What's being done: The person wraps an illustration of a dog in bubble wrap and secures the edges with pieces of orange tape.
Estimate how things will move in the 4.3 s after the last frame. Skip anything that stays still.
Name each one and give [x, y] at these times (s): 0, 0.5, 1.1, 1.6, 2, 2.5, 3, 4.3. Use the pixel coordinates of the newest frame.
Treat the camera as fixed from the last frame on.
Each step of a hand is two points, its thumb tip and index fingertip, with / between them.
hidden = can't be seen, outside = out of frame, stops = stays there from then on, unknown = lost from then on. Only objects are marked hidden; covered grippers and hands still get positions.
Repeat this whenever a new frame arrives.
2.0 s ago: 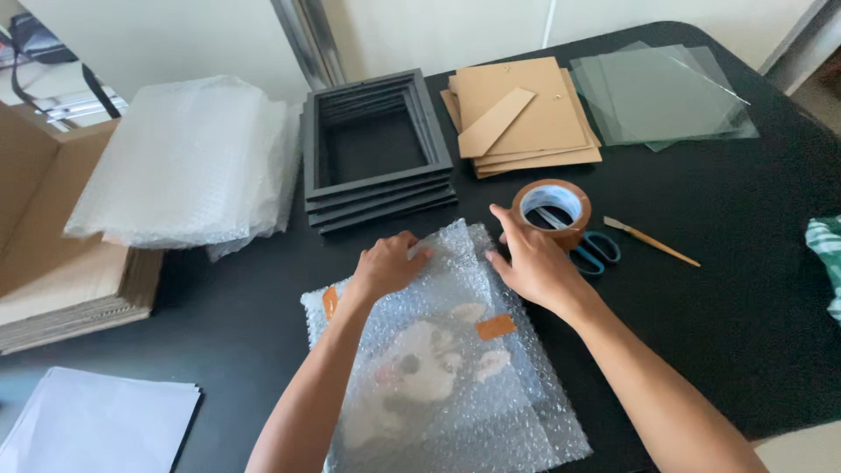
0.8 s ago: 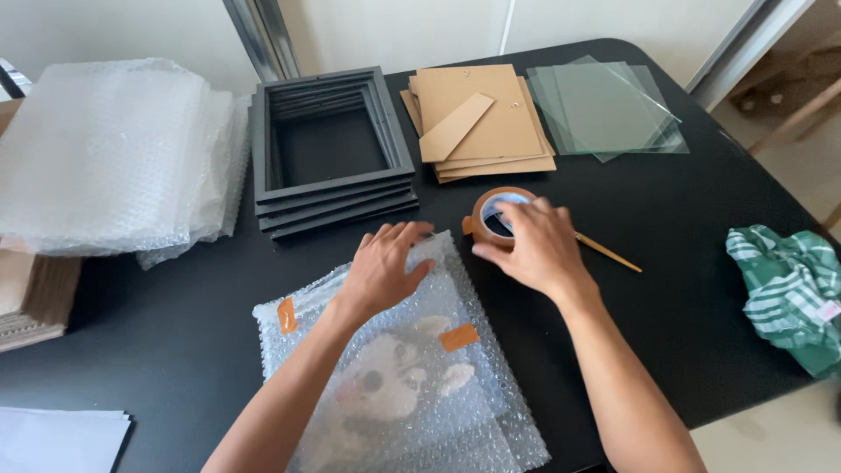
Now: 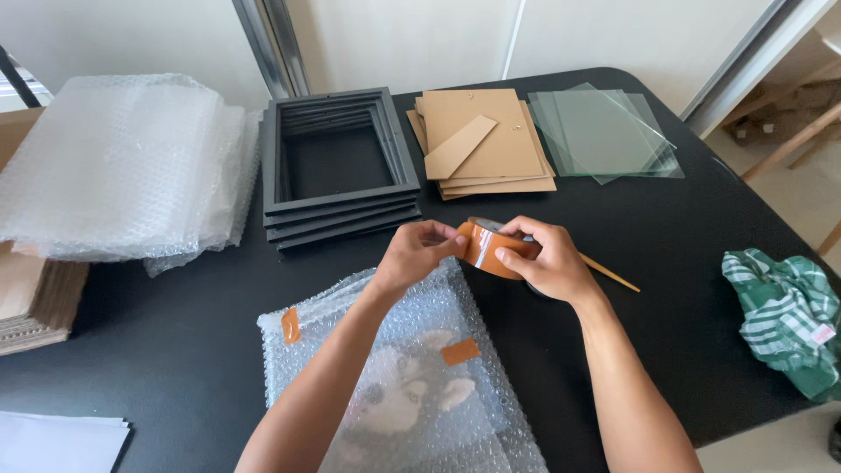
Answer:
blue-handled scissors: [531, 279] [531, 279] [531, 279] [531, 279] [531, 279] [547, 269] [580, 237] [492, 268]
left hand: [467, 243]/[460, 239] [466, 246]/[458, 244] [451, 237]/[446, 239] [456, 236]/[450, 238] [453, 228]/[449, 231] [451, 217]/[446, 222] [453, 215]/[445, 221] [453, 218]/[447, 232]
right hand: [497, 253]/[497, 239] [502, 259]/[498, 252] [512, 252]/[508, 245] [525, 240]/[513, 235] [522, 231]/[508, 222] [553, 284]/[560, 264] [570, 261]/[550, 232] [477, 255]/[457, 270]

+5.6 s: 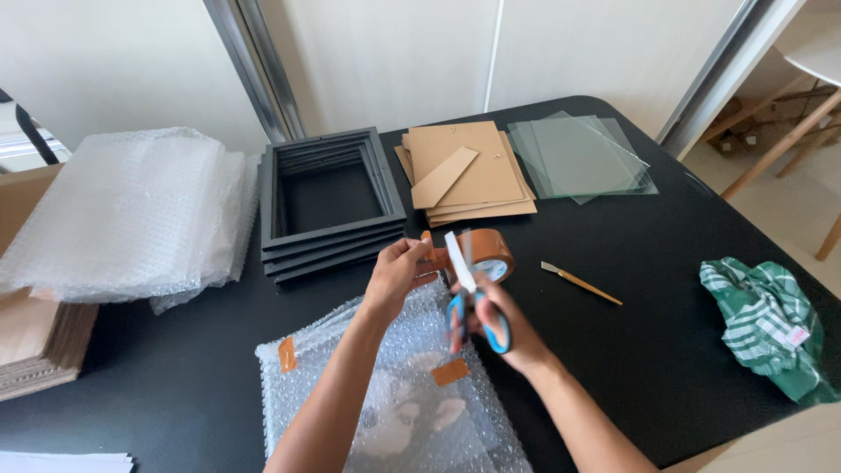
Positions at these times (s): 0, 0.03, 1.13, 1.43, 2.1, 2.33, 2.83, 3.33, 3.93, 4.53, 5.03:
roll of orange tape: [482, 259] [482, 259] [476, 261] [484, 274] [497, 304] [500, 302] [501, 303] [495, 318] [502, 328] [508, 337] [507, 337]
blue-handled scissors: [472, 297] [481, 292] [556, 298] stops
small piece of orange tape: [426, 242] [425, 242] [436, 241] [438, 248] [467, 277] [471, 275] [493, 268] [493, 281] [498, 290] [504, 299] [504, 298]
left hand: [430, 238]/[431, 250] [430, 238]/[431, 250] [440, 242]/[439, 253] [442, 248]/[445, 257] [475, 286]/[474, 281] [480, 284]/[478, 278] [497, 276]/[496, 266] [497, 286]/[499, 279] [502, 295]/[507, 291] [507, 305]/[513, 300] [506, 305]/[513, 299]
right hand: [486, 294]/[453, 289] [494, 297]/[460, 285] [484, 271]/[490, 219] [473, 275]/[487, 225] [469, 284]/[484, 262] [486, 272]/[489, 261] [500, 260]/[500, 255] [499, 271]/[499, 265] [511, 290]/[506, 279] [529, 275]/[518, 286] [521, 284]/[520, 294]

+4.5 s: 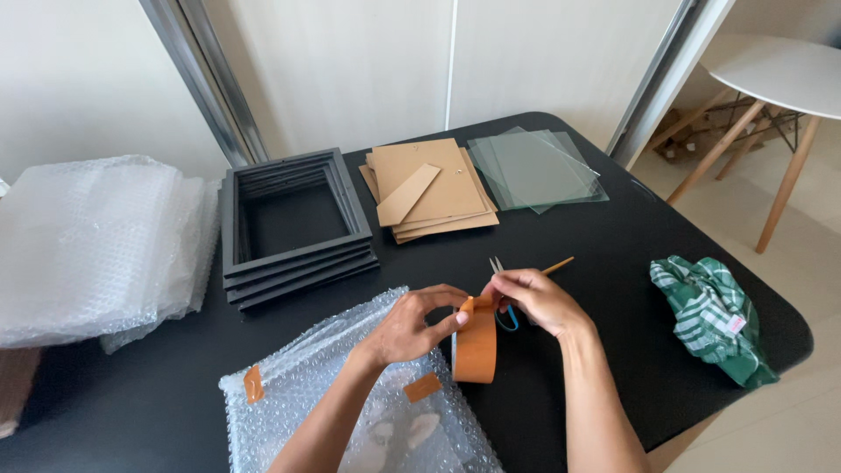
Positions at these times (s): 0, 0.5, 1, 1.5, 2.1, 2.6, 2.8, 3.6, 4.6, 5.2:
roll of orange tape: [474, 344] [474, 344] [474, 343] [474, 342] [475, 339] [472, 332] [471, 331] [477, 321] [468, 288] [475, 284]
small piece of orange tape: [468, 307] [467, 306] [467, 304] [467, 302] [463, 297] [454, 290] [441, 275] [421, 264] [420, 275] [434, 292]
left hand: [470, 313]/[476, 308] [470, 313]/[476, 306] [470, 311]/[476, 303] [470, 309]/[475, 302] [468, 305]/[470, 302] [459, 294]/[462, 298] [452, 281]/[456, 302] [424, 263]/[449, 283] [419, 277]/[420, 284] [417, 292]/[423, 291]
right hand: [492, 282]/[483, 295] [485, 292]/[485, 302] [485, 299]/[483, 300] [481, 298]/[479, 298] [482, 314]/[474, 278] [475, 319]/[470, 266] [475, 321]/[469, 267] [475, 314]/[469, 264] [443, 284]/[445, 260] [441, 283]/[431, 303]

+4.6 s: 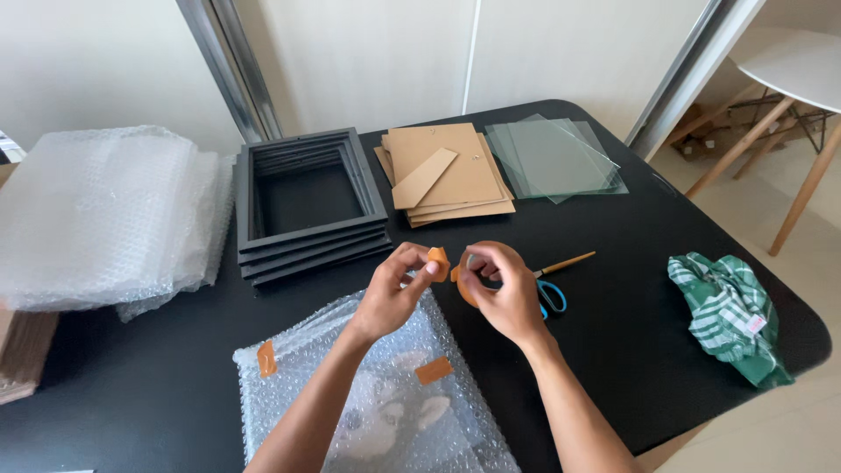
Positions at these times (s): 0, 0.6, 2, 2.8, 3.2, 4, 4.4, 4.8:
bubble-wrapped dog picture: [373, 398] [373, 398] [376, 414] [375, 411] [375, 415] [369, 422] stops
small piece of orange tape: [439, 263] [453, 281] [377, 237] [373, 267] [387, 269] [393, 316] stops
left hand: [438, 264]/[438, 272] [436, 280]/[443, 279] [387, 314]/[383, 305] [389, 319]/[382, 316] [389, 337]/[383, 333] [386, 324]/[382, 333] [388, 327]/[386, 329] [382, 328]/[398, 314]
right hand: [461, 273]/[465, 248] [459, 272]/[448, 292] [402, 317]/[388, 247] [415, 306]/[385, 279] [424, 322]/[390, 283] [404, 358]/[400, 334] [408, 362]/[399, 334] [412, 358]/[403, 338]

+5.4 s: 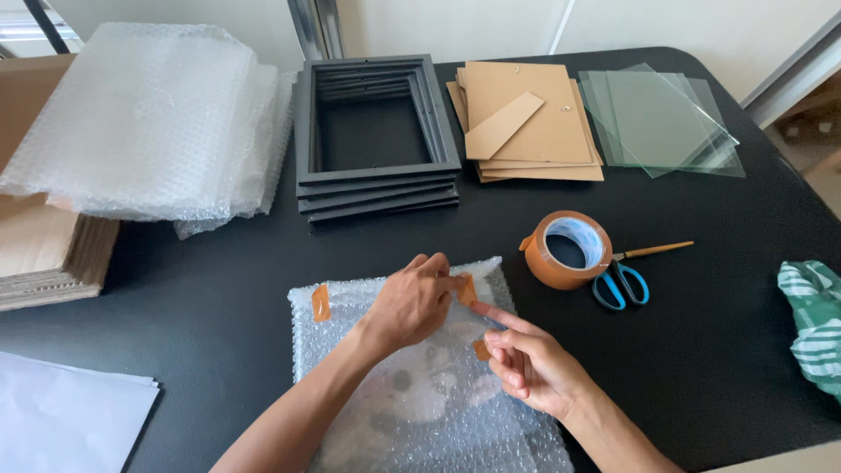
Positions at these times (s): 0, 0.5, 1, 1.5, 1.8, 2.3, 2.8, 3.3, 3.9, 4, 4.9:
bubble-wrapped dog picture: [422, 378] [424, 379] [427, 381] [428, 391] [420, 394] [389, 371] [432, 377] [439, 385] [412, 386] [411, 385] [450, 397]
small piece of orange tape: [465, 289] [465, 295] [465, 296] [375, 468] stops
left hand: [443, 283]/[467, 279] [471, 293]/[460, 296] [466, 308]/[463, 289] [452, 329]/[455, 303] [426, 329]/[430, 291] [379, 311]/[374, 276] [379, 384]/[340, 357] [407, 349]/[404, 312] [370, 334]/[353, 295] [366, 335]/[343, 291] [432, 289]/[423, 281]
right hand: [490, 337]/[469, 307] [488, 341]/[471, 316] [475, 298]/[472, 284] [481, 324]/[477, 321] outside/[452, 463] [488, 410]/[472, 395] [510, 303]/[487, 304] [482, 334]/[494, 292] [446, 315]/[459, 269] [439, 307]/[448, 262] [541, 275]/[556, 251]

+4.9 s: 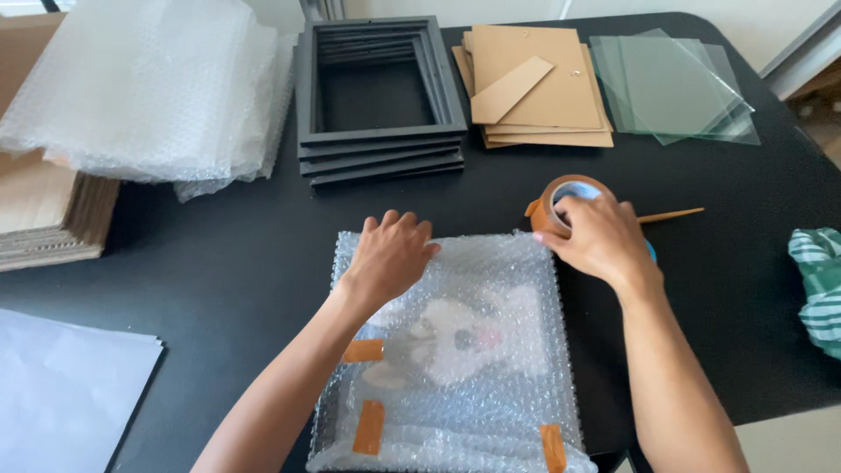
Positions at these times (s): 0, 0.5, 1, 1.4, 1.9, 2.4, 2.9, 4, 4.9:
roll of orange tape: [569, 210] [540, 196] [535, 197] [558, 212] [606, 240] [612, 274] [632, 289] [638, 304] [643, 321]
blue-handled scissors: [649, 250] [649, 250] [649, 250] [649, 250] [649, 250] [649, 250] [620, 232] [738, 286] [677, 331]
left hand: [432, 250]/[423, 243] [523, 199]/[511, 160] [536, 159]/[533, 159] [558, 175]/[553, 176] [599, 188]/[592, 187] [619, 215]/[612, 213] [639, 232]/[643, 228] [659, 252]/[654, 250] [672, 254]/[664, 254]
right hand: [543, 236]/[559, 213] [530, 212]/[543, 202] [526, 205]/[528, 191] [546, 216]/[542, 200] [589, 248]/[591, 233] [596, 285]/[602, 269] [619, 263]/[634, 250] [680, 329]/[702, 292] [651, 340]/[677, 312]

